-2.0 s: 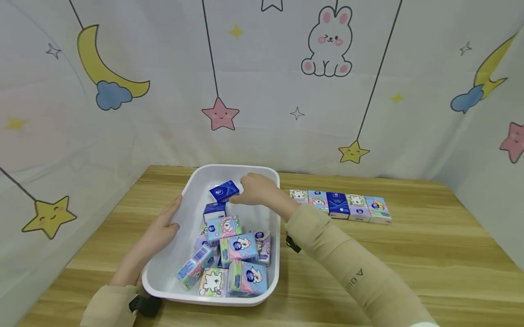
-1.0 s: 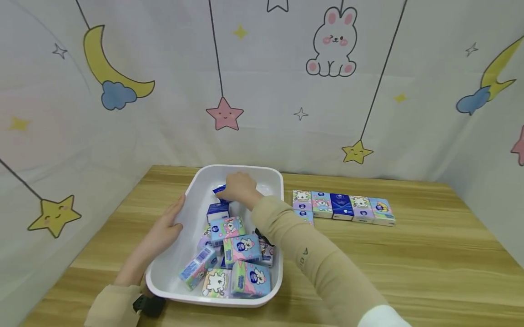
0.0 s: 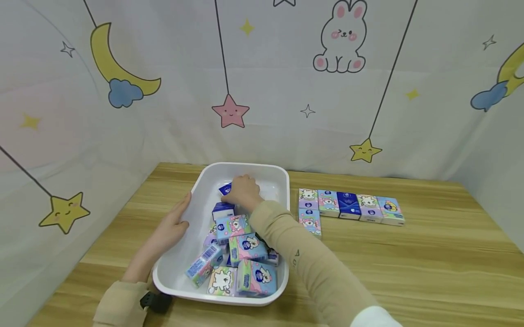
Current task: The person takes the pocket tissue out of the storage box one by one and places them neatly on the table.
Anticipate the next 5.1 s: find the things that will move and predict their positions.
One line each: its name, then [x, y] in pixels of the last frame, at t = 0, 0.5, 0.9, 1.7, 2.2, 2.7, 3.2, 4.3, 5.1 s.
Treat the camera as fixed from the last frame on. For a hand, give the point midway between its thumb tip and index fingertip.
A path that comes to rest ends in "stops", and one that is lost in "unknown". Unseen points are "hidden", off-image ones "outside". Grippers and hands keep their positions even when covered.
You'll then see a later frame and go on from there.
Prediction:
dark blue tissue pack: [231, 191] [231, 189] [233, 186] [235, 181] [247, 187] [264, 196] [283, 201] [320, 216] [331, 219]
right hand: [227, 191] [228, 192] [229, 188] [231, 187] [245, 191] [262, 194] [278, 199] [314, 211] [325, 215]

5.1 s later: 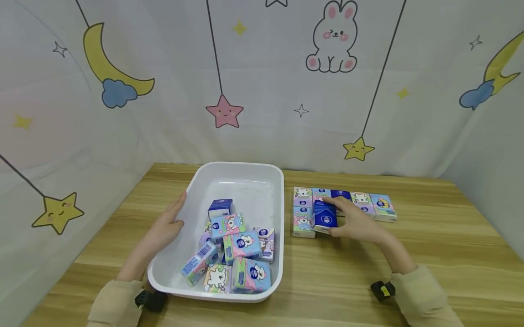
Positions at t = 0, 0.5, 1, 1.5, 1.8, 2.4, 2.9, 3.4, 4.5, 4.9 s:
right hand: [319, 212] [322, 216] [322, 217] [320, 219] [320, 219] [320, 219] [319, 219] [314, 217] [271, 218] [256, 226]

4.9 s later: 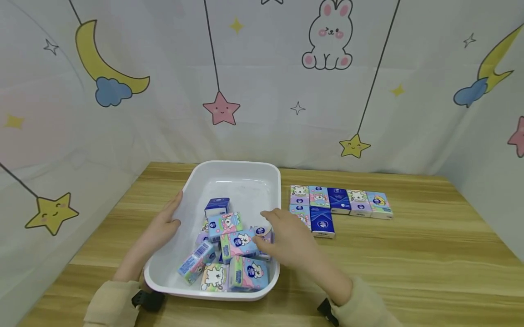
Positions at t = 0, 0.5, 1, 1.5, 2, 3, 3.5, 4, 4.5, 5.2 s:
light blue cartoon tissue pack: [239, 243] [239, 243] [238, 243] [237, 244] [236, 242] [241, 243] [253, 238] [265, 234] [271, 233] [309, 225]
right hand: [253, 225] [241, 236] [229, 253] [228, 256] [229, 255] [240, 241] [252, 233] [263, 230] [268, 231] [305, 224]

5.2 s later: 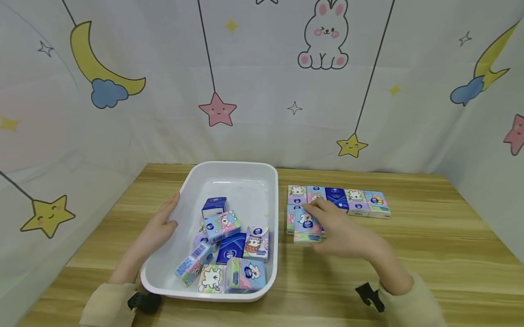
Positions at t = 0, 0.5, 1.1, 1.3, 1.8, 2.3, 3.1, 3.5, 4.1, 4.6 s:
light blue cartoon tissue pack: [307, 225] [322, 221] [338, 218] [341, 219] stops
right hand: [302, 224] [316, 219] [329, 216] [333, 217] [335, 218] [335, 219] [333, 219] [331, 219] [317, 212] [281, 216]

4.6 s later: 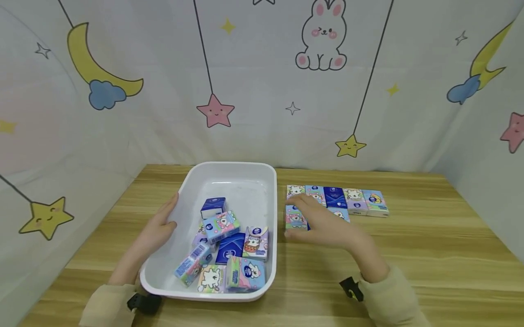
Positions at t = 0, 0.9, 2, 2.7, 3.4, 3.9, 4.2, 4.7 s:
purple cartoon tissue pack: [255, 243] [255, 243] [254, 244] [253, 243] [252, 235] [255, 229] [262, 225] [276, 219]
right hand: [280, 216] [250, 237] [251, 241] [249, 241] [246, 233] [249, 227] [255, 224] [268, 217]

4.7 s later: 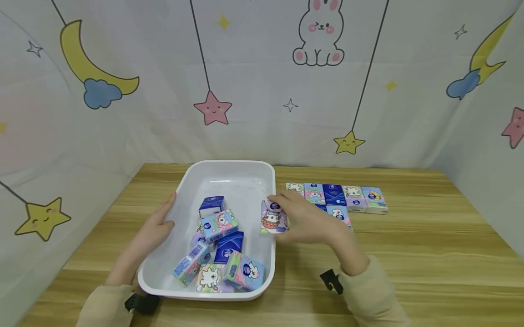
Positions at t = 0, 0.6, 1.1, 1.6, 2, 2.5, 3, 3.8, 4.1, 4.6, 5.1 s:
purple cartoon tissue pack: [274, 217] [289, 219] [311, 218] [329, 221] [339, 218] [354, 216] [362, 217] stops
right hand: [267, 216] [281, 215] [302, 215] [320, 218] [330, 215] [344, 215] [354, 215] [352, 218] [351, 219] [348, 219] [346, 216]

